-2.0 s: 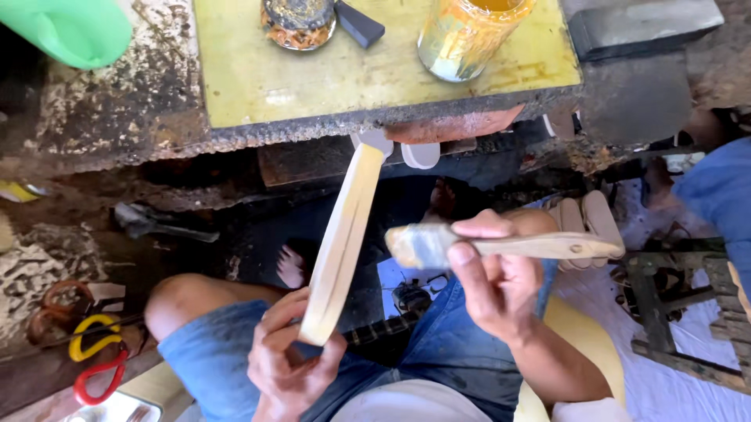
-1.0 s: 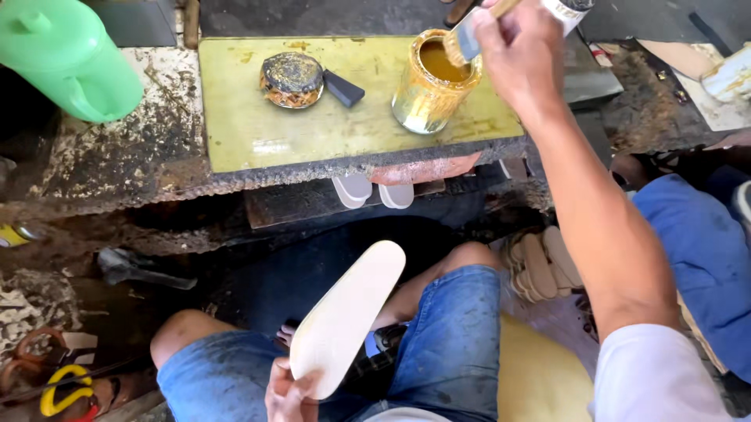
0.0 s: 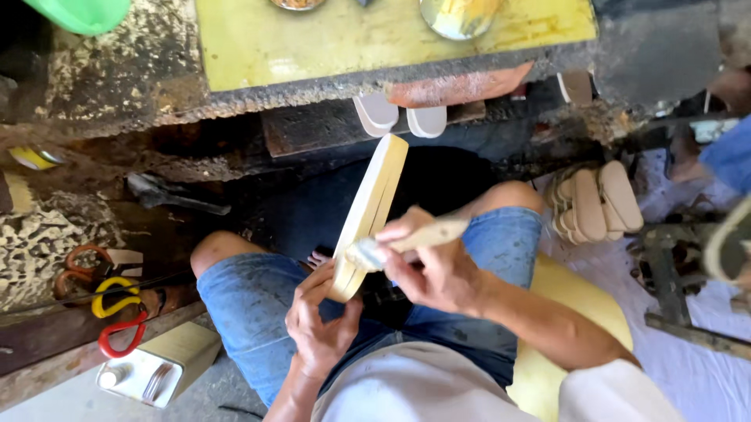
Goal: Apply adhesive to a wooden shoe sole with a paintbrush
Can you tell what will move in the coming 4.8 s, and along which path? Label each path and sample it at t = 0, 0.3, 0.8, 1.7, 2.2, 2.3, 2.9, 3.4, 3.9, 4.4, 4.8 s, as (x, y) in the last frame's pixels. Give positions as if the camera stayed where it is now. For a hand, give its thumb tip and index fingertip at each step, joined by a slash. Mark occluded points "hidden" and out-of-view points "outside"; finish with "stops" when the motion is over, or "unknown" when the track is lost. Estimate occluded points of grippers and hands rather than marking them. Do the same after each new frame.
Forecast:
wooden-handled paintbrush: (405, 241) (400, 230) (458, 161) (492, 182) (505, 180) (501, 179) (494, 184) (481, 189) (432, 228) (392, 255) (388, 256)
stacked pair of beige shoe soles: (370, 217) (364, 229) (322, 227) (187, 153) stops
stacked pair of beige shoe soles: (375, 114) (375, 114) (375, 114) (375, 114) (391, 126) (391, 121) (373, 177) (356, 228) (431, 258) (386, 283) (370, 286)
left hand: (350, 291)/(332, 284) (345, 299)/(331, 296) (313, 291)/(286, 285) (313, 165)/(308, 166) (391, 110)/(373, 117) (375, 111)/(359, 120) (393, 115)/(358, 116) (352, 276)/(331, 256) (409, 329)/(375, 264) (348, 309)/(329, 234) (368, 307)/(344, 244)
right hand: (388, 242)/(387, 222) (396, 219)/(390, 216) (434, 166)/(436, 170) (490, 181)/(492, 187) (500, 175)/(496, 168) (499, 175)/(491, 164) (486, 184)/(482, 172) (473, 190)/(471, 185) (440, 294)/(409, 207) (364, 325)/(368, 244) (360, 326)/(369, 241)

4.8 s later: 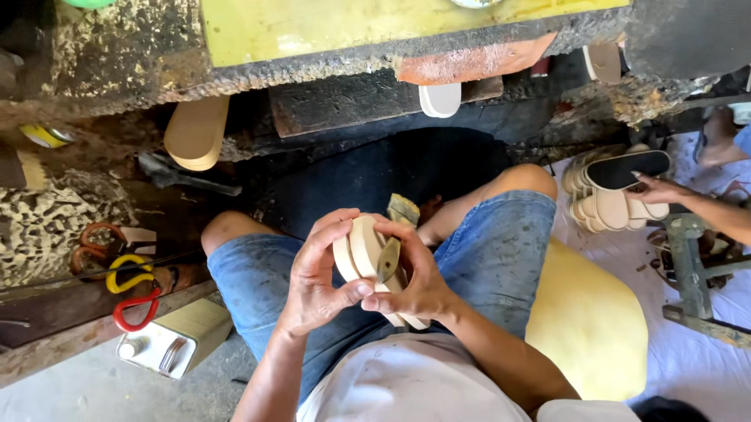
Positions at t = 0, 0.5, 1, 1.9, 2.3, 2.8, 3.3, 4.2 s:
wooden-handled paintbrush: (394, 238) (391, 234) (383, 234) (413, 256) (448, 214) (462, 200) (479, 186) outside
stacked pair of beige shoe soles: (372, 267) (368, 259) (362, 255) (281, 262) (339, 251) (369, 250) (409, 251) (321, 246)
left hand: (372, 289)/(348, 224) (365, 282)/(345, 219) (364, 271)/(347, 210) (193, 290)/(166, 267) (274, 301)/(247, 251) (338, 295)/(328, 268) (376, 297)/(356, 270) (329, 294)/(304, 280)
right hand: (364, 307)/(374, 222) (356, 303)/(369, 222) (349, 297)/(368, 219) (390, 275)/(386, 244) (434, 224)/(432, 195) (440, 219)/(437, 185) (440, 217)/(463, 177) outside

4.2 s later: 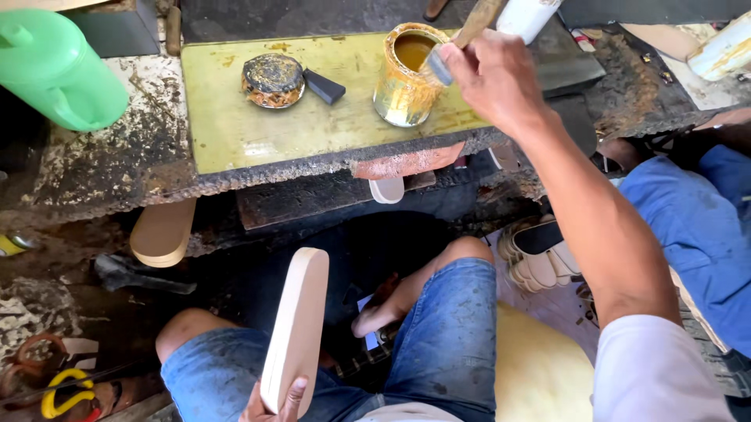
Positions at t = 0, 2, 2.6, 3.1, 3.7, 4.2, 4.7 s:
wooden-handled paintbrush: (467, 35) hidden (367, 296) (487, 68) (431, 176) (368, 279) (373, 236)
stacked pair of beige shoe soles: (295, 332) (299, 301) (324, 271) (285, 285) (311, 275) (321, 271) (320, 278)
left hand: (304, 384)/(275, 374) (298, 350)/(275, 341) (306, 328)/(293, 304) (283, 335)/(259, 316) (298, 328)/(282, 304) (309, 323)/(298, 302) (309, 328)/(292, 307)
right hand: (451, 42)/(472, 77) (438, 60)/(443, 59) (364, 269)/(372, 286) (468, 73)/(461, 69) (414, 169)/(407, 164) (363, 258)/(357, 254) (356, 235)/(363, 245)

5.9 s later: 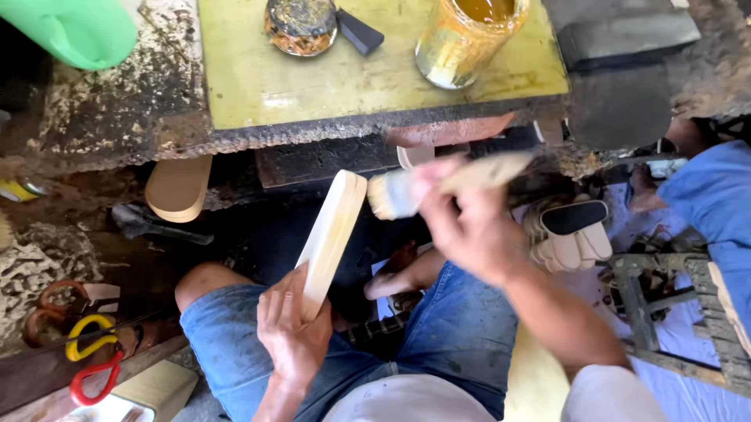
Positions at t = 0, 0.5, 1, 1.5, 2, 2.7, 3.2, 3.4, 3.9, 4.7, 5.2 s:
wooden-handled paintbrush: (448, 182) (373, 284) (395, 255) (458, 194) (549, 151) (415, 203) outside (551, 7) (365, 255) outside (434, 205)
stacked pair of beige shoe soles: (331, 244) (338, 241) (347, 251) (347, 258) (385, 233) (367, 249) (334, 242) (330, 230) (337, 241) (330, 247) (340, 243)
left hand: (314, 291)/(305, 266) (321, 292)/(314, 264) (322, 296)/(320, 277) (332, 301)/(315, 292) (353, 283)/(352, 257) (371, 265)/(357, 229) (339, 247)/(325, 231) (329, 247)/(319, 232) (342, 256)/(326, 242) (327, 244)/(313, 236) (334, 269)/(316, 259)
right hand: (440, 170)/(451, 188) (364, 268)/(358, 255) (370, 259)/(365, 248) (430, 204)/(419, 203) (516, 164)/(497, 156) (398, 259)/(385, 176) outside outside (346, 249)/(346, 246) outside (415, 197)/(416, 200)

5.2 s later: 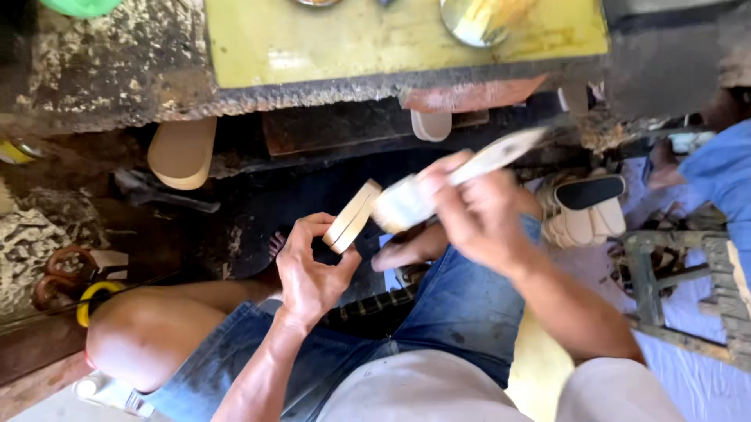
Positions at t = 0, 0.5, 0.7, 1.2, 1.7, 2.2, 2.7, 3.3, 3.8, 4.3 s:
wooden-handled paintbrush: (458, 176) (421, 217) (441, 205) outside outside (401, 222) (424, 189) (413, 166) (468, 190) (386, 195)
stacked pair of beige shoe soles: (353, 216) (358, 225) (352, 219) (344, 242) (343, 207) (362, 210) (357, 229) (338, 245) (306, 228) (325, 234)
left hand: (347, 243)/(329, 232) (356, 252)/(339, 245) (351, 248)/(334, 240) (344, 242)/(334, 217) (329, 259)/(309, 250) (345, 262)/(325, 265) (337, 267)/(322, 262) (362, 282)/(309, 233) (283, 283)/(300, 249) (297, 280)/(311, 267)
right hand: (438, 168)/(438, 171) (396, 216)/(396, 217) (418, 196)/(415, 197) outside outside (391, 215)/(383, 216) (402, 196)/(399, 189) (407, 163)/(391, 160) (471, 182)/(451, 172) (354, 227)/(364, 226)

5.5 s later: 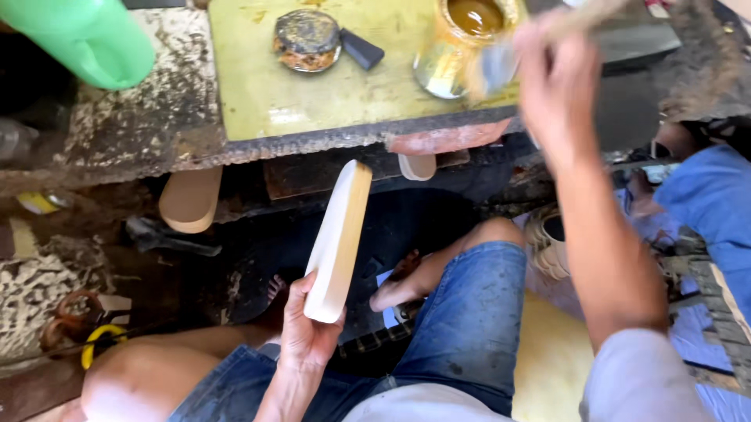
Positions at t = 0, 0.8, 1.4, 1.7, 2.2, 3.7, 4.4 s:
wooden-handled paintbrush: (542, 38) (410, 183) (381, 253) (386, 193) (434, 258) (529, 82) (412, 203)
stacked pair of beige shoe soles: (338, 241) (337, 242) (324, 236) (331, 237) (316, 229) (337, 244) (351, 247)
left hand: (311, 274)/(322, 262) (314, 271)/(324, 271) (305, 271)/(315, 267) (312, 269)/(320, 266) (314, 262)/(321, 256) (337, 263)/(324, 245) (352, 270)/(337, 252)
right hand: (524, 22)/(534, 67) (393, 185)/(396, 183) (367, 245)/(365, 247) (372, 200)/(372, 198) (430, 257)/(420, 240) (498, 76)/(501, 79) (394, 202)/(398, 203)

